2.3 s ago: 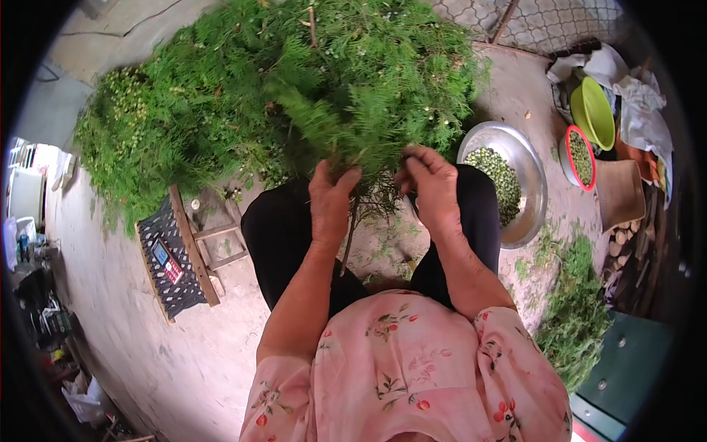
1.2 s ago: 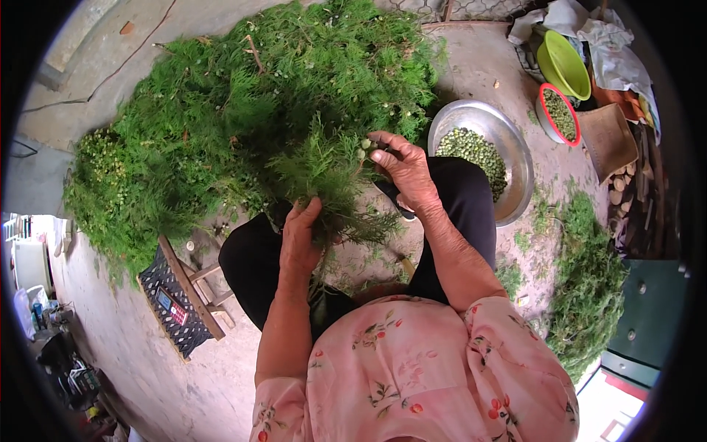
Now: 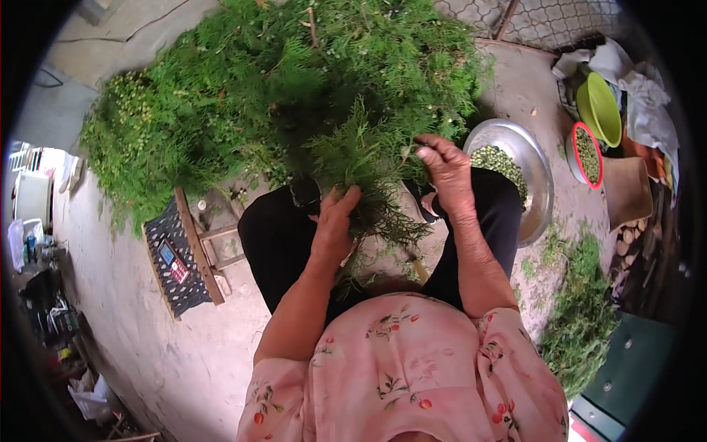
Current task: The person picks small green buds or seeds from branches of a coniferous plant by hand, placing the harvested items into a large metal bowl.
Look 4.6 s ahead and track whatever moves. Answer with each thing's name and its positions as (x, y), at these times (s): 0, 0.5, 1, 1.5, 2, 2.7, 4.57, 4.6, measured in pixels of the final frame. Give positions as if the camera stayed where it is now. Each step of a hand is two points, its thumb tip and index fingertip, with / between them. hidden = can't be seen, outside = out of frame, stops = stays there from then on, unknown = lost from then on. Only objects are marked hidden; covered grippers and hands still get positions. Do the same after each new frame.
small leafy conifer sprig: (359, 175) (369, 175) (373, 174) (381, 177) (390, 178) (373, 177) (378, 174) (378, 174)
left hand: (356, 186)/(363, 184) (361, 189)/(367, 184) (376, 198)/(378, 185) (380, 205)/(387, 195) (386, 207)/(393, 198) (371, 193)/(370, 179) (381, 202)/(384, 186) (381, 202)/(384, 186)
right hand: (418, 151)/(418, 142) (443, 136)/(440, 139) (391, 182)/(386, 177) (379, 184)/(378, 177) (392, 174)/(388, 177) (411, 162)/(403, 156) (387, 193)/(382, 177) (386, 195)/(380, 179)

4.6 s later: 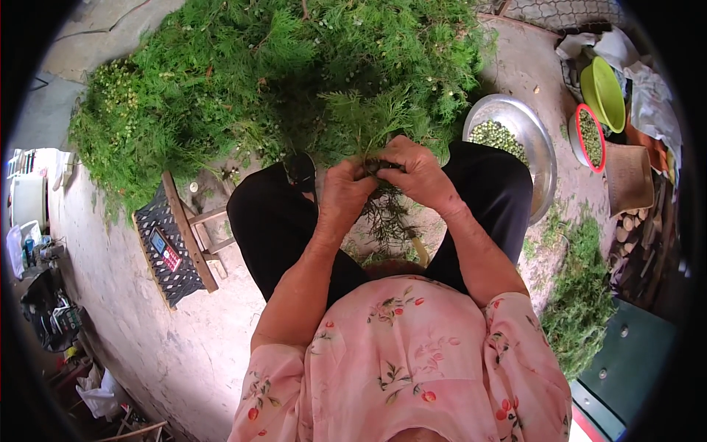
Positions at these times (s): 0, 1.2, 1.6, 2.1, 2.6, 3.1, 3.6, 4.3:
small leafy conifer sprig: (373, 149) (363, 135) (374, 148) (377, 149) (356, 134) (355, 144) (461, 131) (572, 332)
left hand: (376, 179)/(380, 162) (354, 149)/(363, 148) (356, 152)/(359, 150) (369, 160)/(375, 161) (342, 138)/(371, 140) (343, 139)/(352, 127) (317, 134)/(306, 121) (324, 139)/(317, 127)
right hand: (382, 172)/(376, 155) (553, 137)/(559, 122) (438, 147)/(434, 117) (470, 121)/(465, 116) (541, 147)/(543, 133) (394, 198)/(394, 180) (485, 169)/(483, 187) (554, 342)/(549, 348)

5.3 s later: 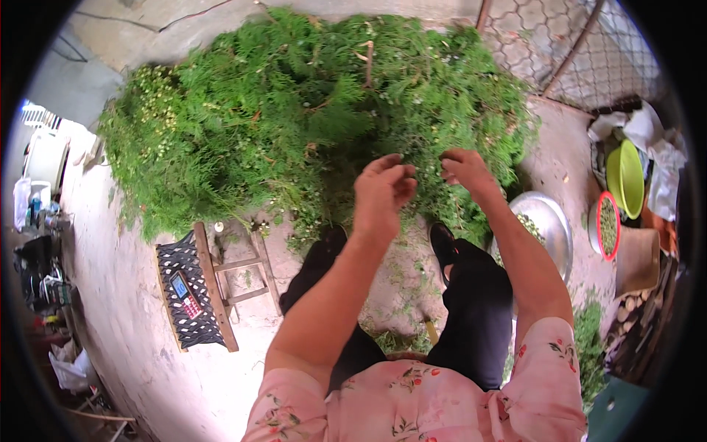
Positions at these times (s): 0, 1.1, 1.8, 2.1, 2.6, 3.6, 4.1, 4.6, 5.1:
long forked conifer branch: (369, 75) (365, 101) (354, 111) (362, 105) (358, 95) (357, 83) (363, 76) (395, 33) (393, 156)
left hand: (399, 166)/(397, 157) (382, 160)/(384, 155) (381, 163)/(384, 157) (383, 162)/(385, 156) (388, 159)/(388, 154) (383, 155)/(384, 149) (347, 151)/(347, 146) (303, 151)/(301, 144) (308, 155)/(308, 147)
right hand: (444, 162)/(440, 160) (369, 87)/(370, 85) (350, 111)/(360, 105) (364, 84)/(368, 96) (374, 62)/(372, 71) (420, 7)/(418, 24) outside unknown

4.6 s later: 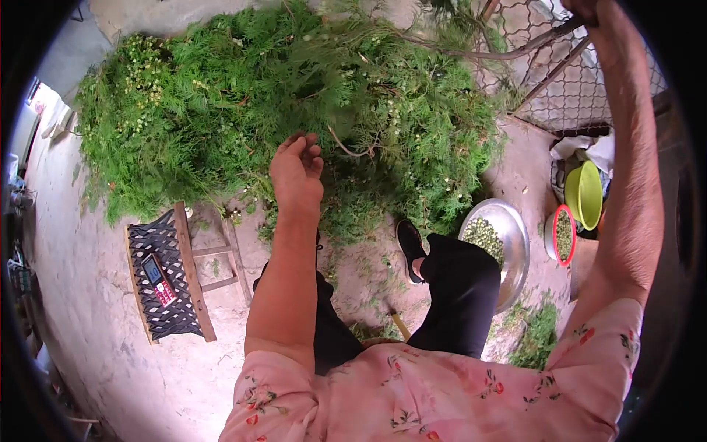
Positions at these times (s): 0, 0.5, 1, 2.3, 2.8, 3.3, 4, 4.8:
long forked conifer branch: (414, 50) (385, 152) (395, 141) (392, 179) (397, 185) stops
left hand: (299, 140)/(297, 133) (304, 144)/(304, 137) (374, 145)/(358, 132) (358, 134)/(358, 137) (350, 132)/(357, 138) (348, 144)/(354, 154) (339, 141)/(348, 145) (384, 148)/(382, 144)

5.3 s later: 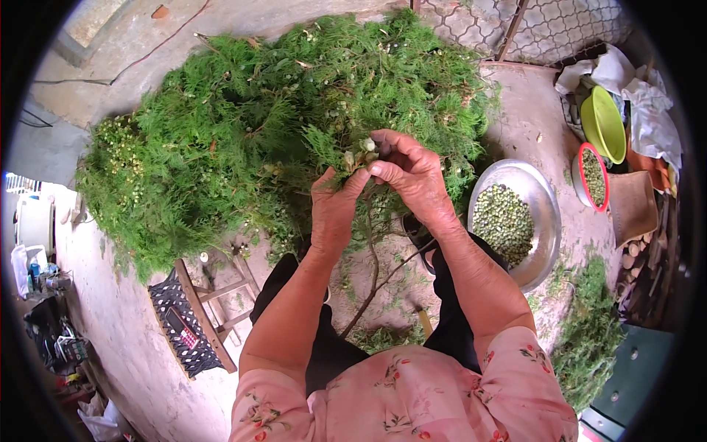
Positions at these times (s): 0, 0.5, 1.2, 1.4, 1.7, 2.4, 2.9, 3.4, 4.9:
left hand: (365, 168)/(362, 157) (375, 177)/(372, 162) (372, 174)/(371, 164) (364, 170)/(363, 160) (363, 170)/(362, 159) (363, 172)/(360, 163) (364, 175)/(361, 161) (365, 173)/(360, 160) (349, 153)/(337, 158)
right hand: (374, 165)/(375, 143) (381, 156)/(376, 151) (382, 155)/(380, 157) (394, 149)/(387, 154) (383, 162)/(375, 154) (403, 142)/(401, 137) (380, 161)/(376, 156) (375, 167)/(369, 162) (414, 147)/(394, 147)

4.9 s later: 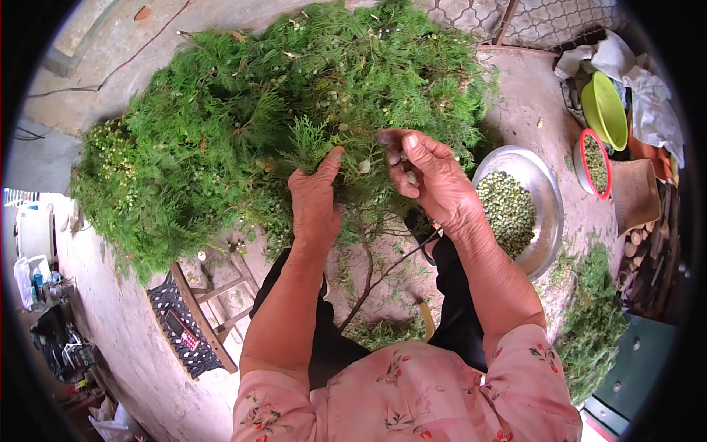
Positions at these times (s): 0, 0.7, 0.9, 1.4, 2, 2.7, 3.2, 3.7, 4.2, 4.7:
long forked conifer branch: (358, 197) (363, 196) (378, 189) (377, 189) (376, 203) (370, 202) (373, 201) (374, 206) (383, 197) (393, 207)
left hand: (338, 147)/(325, 152) (357, 160)/(352, 153) (377, 172)/(365, 160) (378, 180)/(363, 167) (377, 189)/(385, 177) (372, 184)/(376, 172) (375, 191)/(380, 179) (376, 191)/(382, 179) (366, 194)/(357, 182) (380, 211)/(378, 197)
right hand: (406, 139)/(385, 139) (382, 156)/(384, 147) (395, 146)/(395, 143) (461, 110)/(460, 111) (393, 173)/(388, 162) (386, 159)/(381, 155) (431, 125)/(428, 119) (379, 187)/(373, 173) (543, 176)/(554, 166) (402, 182)/(402, 171)

